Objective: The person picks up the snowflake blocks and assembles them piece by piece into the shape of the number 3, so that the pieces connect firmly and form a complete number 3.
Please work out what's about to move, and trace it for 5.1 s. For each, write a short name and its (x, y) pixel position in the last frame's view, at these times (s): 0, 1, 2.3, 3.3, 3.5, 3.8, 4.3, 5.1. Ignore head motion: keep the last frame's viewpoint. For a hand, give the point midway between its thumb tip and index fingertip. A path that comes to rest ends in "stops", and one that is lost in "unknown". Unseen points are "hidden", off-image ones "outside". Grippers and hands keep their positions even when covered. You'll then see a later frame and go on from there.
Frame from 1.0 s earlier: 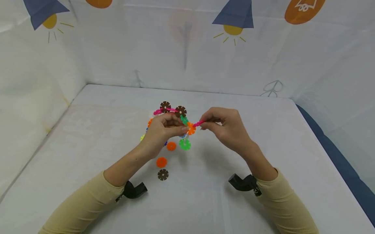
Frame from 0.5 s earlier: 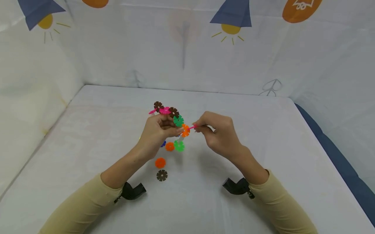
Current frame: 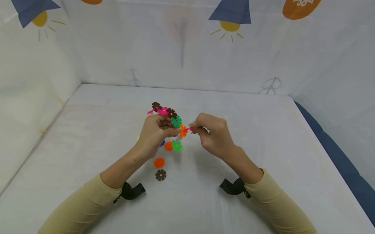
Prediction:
long multicolored snowflake block chain: (168, 113) (172, 114) (180, 124) (178, 124) (177, 122) (176, 121) (176, 121) (176, 125)
pink snowflake block: (190, 129) (190, 127) (190, 121) (198, 119) (200, 118) (201, 118) (199, 119) (198, 121)
short orange, white and green snowflake section: (180, 138) (179, 137) (181, 132) (190, 128) (191, 128) (192, 128) (191, 130) (191, 133)
left hand: (178, 127) (179, 127) (179, 124) (171, 118) (168, 115) (164, 113) (161, 114) (165, 119)
right hand: (193, 128) (191, 128) (189, 123) (197, 121) (198, 121) (199, 120) (198, 122) (196, 124)

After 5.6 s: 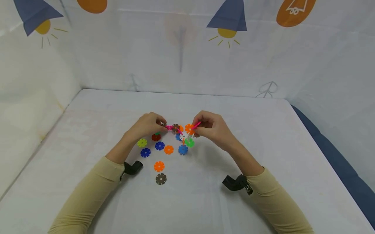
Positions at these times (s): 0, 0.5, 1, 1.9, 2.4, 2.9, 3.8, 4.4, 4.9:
long multicolored snowflake block chain: (176, 129) (179, 125) (180, 119) (178, 107) (180, 105) (182, 111) (169, 130) (168, 133) (170, 137)
pink snowflake block: (197, 125) (199, 123) (202, 121) (205, 119) (205, 119) stops
short orange, white and green snowflake section: (190, 136) (192, 134) (194, 132) (196, 131) (196, 130) stops
left hand: (166, 128) (169, 128) (170, 124) (168, 112) (170, 112) (176, 115) (173, 114) (178, 119) (181, 122)
right hand: (195, 128) (198, 126) (201, 124) (203, 122) (204, 122) stops

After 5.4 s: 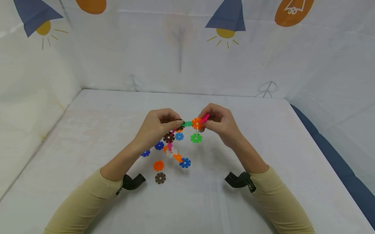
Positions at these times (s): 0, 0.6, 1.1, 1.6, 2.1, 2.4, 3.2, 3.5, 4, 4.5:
long multicolored snowflake block chain: (169, 138) (168, 138) (168, 138) (167, 136) (168, 135) (172, 137) (167, 144) (161, 143) stops
pink snowflake block: (204, 118) (201, 119) (201, 118) (201, 116) (200, 114) (201, 114) (192, 120) (188, 119) (187, 119) (190, 124)
short orange, white and green snowflake section: (197, 131) (194, 131) (194, 131) (193, 129) (193, 127) (197, 127) (190, 133) (185, 134) (183, 135) (185, 139)
right hand: (203, 121) (199, 122) (198, 122) (199, 116) (199, 121) (201, 120) (192, 126) (190, 125) (184, 136) (179, 140)

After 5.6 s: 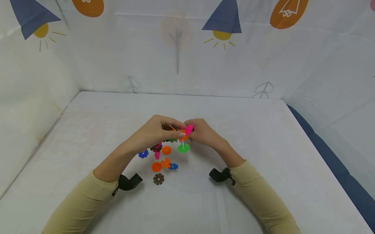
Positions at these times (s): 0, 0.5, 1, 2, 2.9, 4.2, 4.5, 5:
pink snowflake block: (189, 130) (188, 129) (187, 127) (186, 130) (184, 131) (182, 132) (181, 129) (176, 132)
short orange, white and green snowflake section: (183, 142) (182, 140) (181, 138) (180, 141) (178, 140) (175, 139) (174, 140) (173, 142)
light blue snowflake block: (192, 129) (193, 128) (196, 122) (193, 124) (191, 125) (189, 127) (187, 125) (182, 125)
left hand: (185, 134) (184, 135) (182, 134) (180, 135) (179, 135) (176, 134) (176, 134) (180, 127)
right hand: (185, 136) (192, 129) (198, 121) (192, 124) (192, 126) (189, 127) (189, 124) (184, 124)

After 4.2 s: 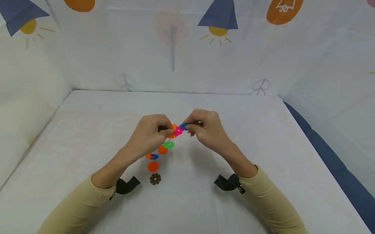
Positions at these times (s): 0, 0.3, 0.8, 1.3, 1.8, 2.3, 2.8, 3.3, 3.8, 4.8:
long multicolored snowflake block chain: (158, 146) (152, 147) (149, 147) (141, 145) stops
pink snowflake block: (178, 131) (177, 128) (172, 131) (165, 128) stops
short orange, white and green snowflake section: (171, 138) (170, 139) (169, 142) (161, 140) (161, 141) (161, 143) (161, 144) (161, 143) (161, 142) (163, 144)
light blue snowflake block: (184, 126) (183, 124) (177, 123) (171, 120) stops
orange snowflake block: (163, 150) (163, 150) (163, 150) (163, 150) (163, 150) (165, 152) (166, 154) (171, 146) (178, 134) (184, 123)
left hand: (172, 133) (172, 133) (176, 126) (168, 124) stops
right hand: (185, 126) (185, 123) (180, 123) (176, 130) (166, 150) (164, 154) (167, 152) (172, 146) (180, 133) (187, 125)

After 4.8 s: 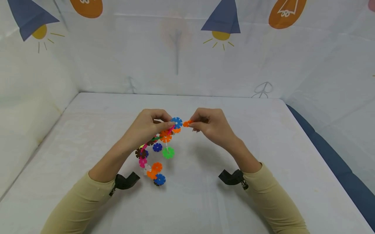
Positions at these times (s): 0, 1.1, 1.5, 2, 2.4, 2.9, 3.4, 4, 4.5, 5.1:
long multicolored snowflake block chain: (147, 146) (149, 148) (148, 148) (148, 149) (149, 149) (148, 152) (150, 151) (150, 151) stops
right hand: (190, 126) (192, 126) (192, 126) (193, 129) (196, 131) (194, 132) (193, 132) (189, 126) (190, 127) (187, 122)

